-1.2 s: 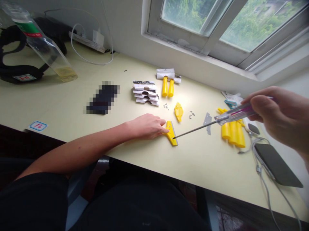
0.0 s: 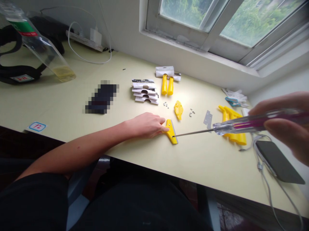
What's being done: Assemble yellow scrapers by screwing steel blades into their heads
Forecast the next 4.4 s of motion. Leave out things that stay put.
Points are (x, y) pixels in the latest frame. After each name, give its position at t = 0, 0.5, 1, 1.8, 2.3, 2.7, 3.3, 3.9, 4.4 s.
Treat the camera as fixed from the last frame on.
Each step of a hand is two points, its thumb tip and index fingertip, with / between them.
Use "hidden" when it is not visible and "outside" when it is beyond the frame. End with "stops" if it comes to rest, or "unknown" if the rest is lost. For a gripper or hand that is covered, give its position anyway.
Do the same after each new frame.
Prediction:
screwdriver with clear purple handle: hidden (215, 101) (218, 102) (164, 94) (163, 98) (172, 81) (241, 122) (229, 121) (219, 109)
left hand: (165, 132)/(164, 132) (163, 128)/(164, 127) (164, 128)/(164, 128) (162, 127)/(166, 127) (160, 128)/(166, 127) (159, 127)/(163, 128) (163, 128)/(163, 128) stops

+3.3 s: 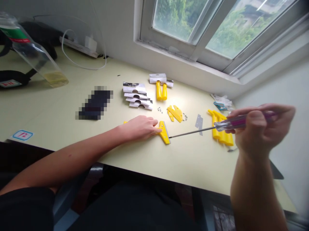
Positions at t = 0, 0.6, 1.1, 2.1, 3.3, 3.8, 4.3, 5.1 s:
screwdriver with clear purple handle: (225, 125) (215, 124) (205, 114) (208, 113) (203, 111) (206, 111) (217, 111) (233, 111)
left hand: (157, 133)/(157, 132) (157, 132)/(158, 131) (158, 133)/(159, 132) (158, 134)/(161, 132) (158, 134)/(161, 133) (158, 134)/(161, 133) (159, 134)/(161, 133) (176, 126)/(175, 129)
right hand: (249, 113)/(259, 112) (236, 110)/(241, 108) (218, 99)/(220, 102) (241, 81)/(242, 73) (267, 78)/(254, 80) (246, 76)/(250, 69) unknown

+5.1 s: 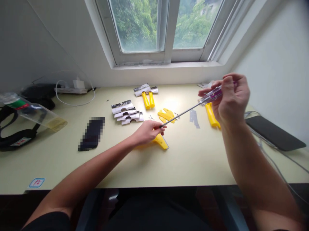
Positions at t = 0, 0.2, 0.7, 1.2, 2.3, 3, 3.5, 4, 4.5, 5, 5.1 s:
screwdriver with clear purple handle: (205, 99) (228, 88) (241, 73) (241, 94) (248, 149) (212, 144) (188, 140) (166, 125) (205, 135) (202, 131) (203, 134)
yellow scraper: (159, 139) (159, 139) (159, 139) (159, 139) (155, 139) (154, 138) (155, 138) (157, 137) (157, 141) (158, 149) (157, 149)
steel scraper blade: (165, 141) (165, 141) (165, 141) (165, 141) (165, 138) (163, 137) hidden hidden hidden (157, 136) (157, 136)
left hand: (165, 129)/(166, 132) (165, 122)/(168, 122) (168, 116)/(170, 120) (173, 114)/(176, 114) (148, 141)/(151, 132) (149, 142)/(151, 138) (151, 142)/(153, 138) (151, 142)/(153, 137) (152, 146)/(151, 143) (150, 153)/(153, 148) (150, 153)/(152, 148)
right hand: (228, 77)/(228, 78) (262, 60)/(261, 63) (285, 29)/(288, 29) (233, 53)/(233, 54) (183, 130)/(182, 130) (175, 123)/(176, 123) (162, 132)/(160, 126) (158, 129)/(159, 130) (161, 134)/(165, 136) (166, 145)/(166, 145) (165, 144)/(165, 145)

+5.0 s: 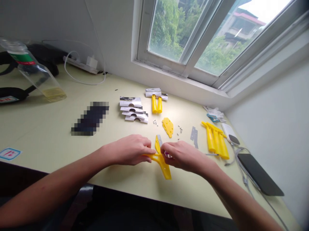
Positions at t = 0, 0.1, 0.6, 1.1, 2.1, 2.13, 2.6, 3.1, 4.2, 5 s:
screwdriver with clear purple handle: (209, 154) (209, 157) (186, 158) (182, 156) (207, 167) (205, 169) (230, 158) hidden hidden (204, 140)
yellow scraper: (158, 158) (158, 157) (156, 145) (156, 145) (153, 129) (154, 130) (211, 144) hidden (226, 142) (226, 142)
steel scraper blade: (160, 140) (160, 140) (160, 140) (160, 140) (160, 140) (160, 140) (160, 140) (163, 148) (181, 138) (194, 134)
yellow clamp plate: (157, 144) (157, 144) (157, 144) (157, 144) (157, 144) (157, 144) (159, 148) (158, 148) (158, 147) (172, 130)
left hand: (150, 159)/(153, 155) (149, 159)/(152, 154) (150, 148)/(152, 142) (149, 148)/(151, 143) (155, 138)/(150, 132) (156, 139)/(151, 134) (159, 152)/(162, 136) (163, 158)/(164, 133) (161, 158)/(161, 130) (159, 166)/(168, 147)
right hand: (167, 156)/(167, 156) (166, 155)/(166, 156) (163, 142)/(166, 137) (160, 140)/(161, 136) (176, 135)/(172, 134) (174, 137)/(171, 136) (214, 127)/(216, 133) unknown

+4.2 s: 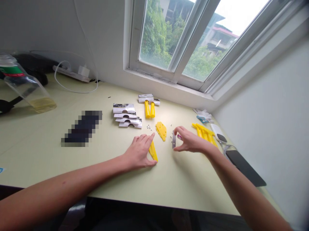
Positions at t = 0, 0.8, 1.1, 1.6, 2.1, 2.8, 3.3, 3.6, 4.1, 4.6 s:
screwdriver with clear purple handle: hidden (195, 141) (193, 142) (223, 178) (195, 159) (186, 157) stops
yellow scraper: (147, 108) (147, 108) (147, 108) (147, 106) (145, 108) (151, 129) (151, 137) (153, 143) (203, 107) (161, 124)
black and white cardboard sleeve: (146, 98) (146, 98) (146, 98) (146, 98) (146, 98) (162, 120) (162, 130) (163, 137) (138, 112) (132, 109)
steel scraper blade: (174, 141) (186, 136) (186, 136) (187, 139) stops
yellow clamp plate: (153, 151) (166, 133) stops
left hand: (156, 162)/(155, 134) (154, 170)/(162, 150) (154, 163)/(160, 144) (151, 113)/(152, 109) (151, 106)/(150, 101) (151, 135)/(148, 129) (152, 131)/(147, 119) (153, 135)/(152, 135) (135, 114)/(132, 109) (130, 108)/(130, 108)
right hand: (175, 150)/(175, 138) (188, 144)/(190, 142) (186, 144)/(187, 142) (173, 152)/(178, 155) (165, 152)/(167, 151) (177, 111)/(174, 115) (170, 122)/(172, 125) (170, 124)/(173, 127) (231, 103)/(231, 107) (182, 110)/(181, 116)

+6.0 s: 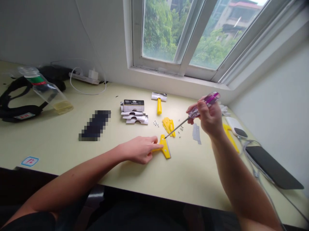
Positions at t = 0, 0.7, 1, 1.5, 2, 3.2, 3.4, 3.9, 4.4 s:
screwdriver with clear purple handle: (194, 113) (226, 107) (194, 115) (188, 115) (182, 119) (184, 114) (184, 114) stops
yellow scraper: (162, 147) (160, 139) (159, 142) (159, 142) (159, 142) (158, 144) stops
left hand: (150, 154)/(163, 150) (153, 140)/(159, 132) (156, 145)/(151, 145) (156, 145)/(148, 146) (155, 145)/(148, 146) stops
right hand: (198, 102)/(200, 105) (250, 94)/(242, 95) (201, 104)/(202, 105) (192, 103)/(191, 101) (182, 116)/(190, 97) unknown

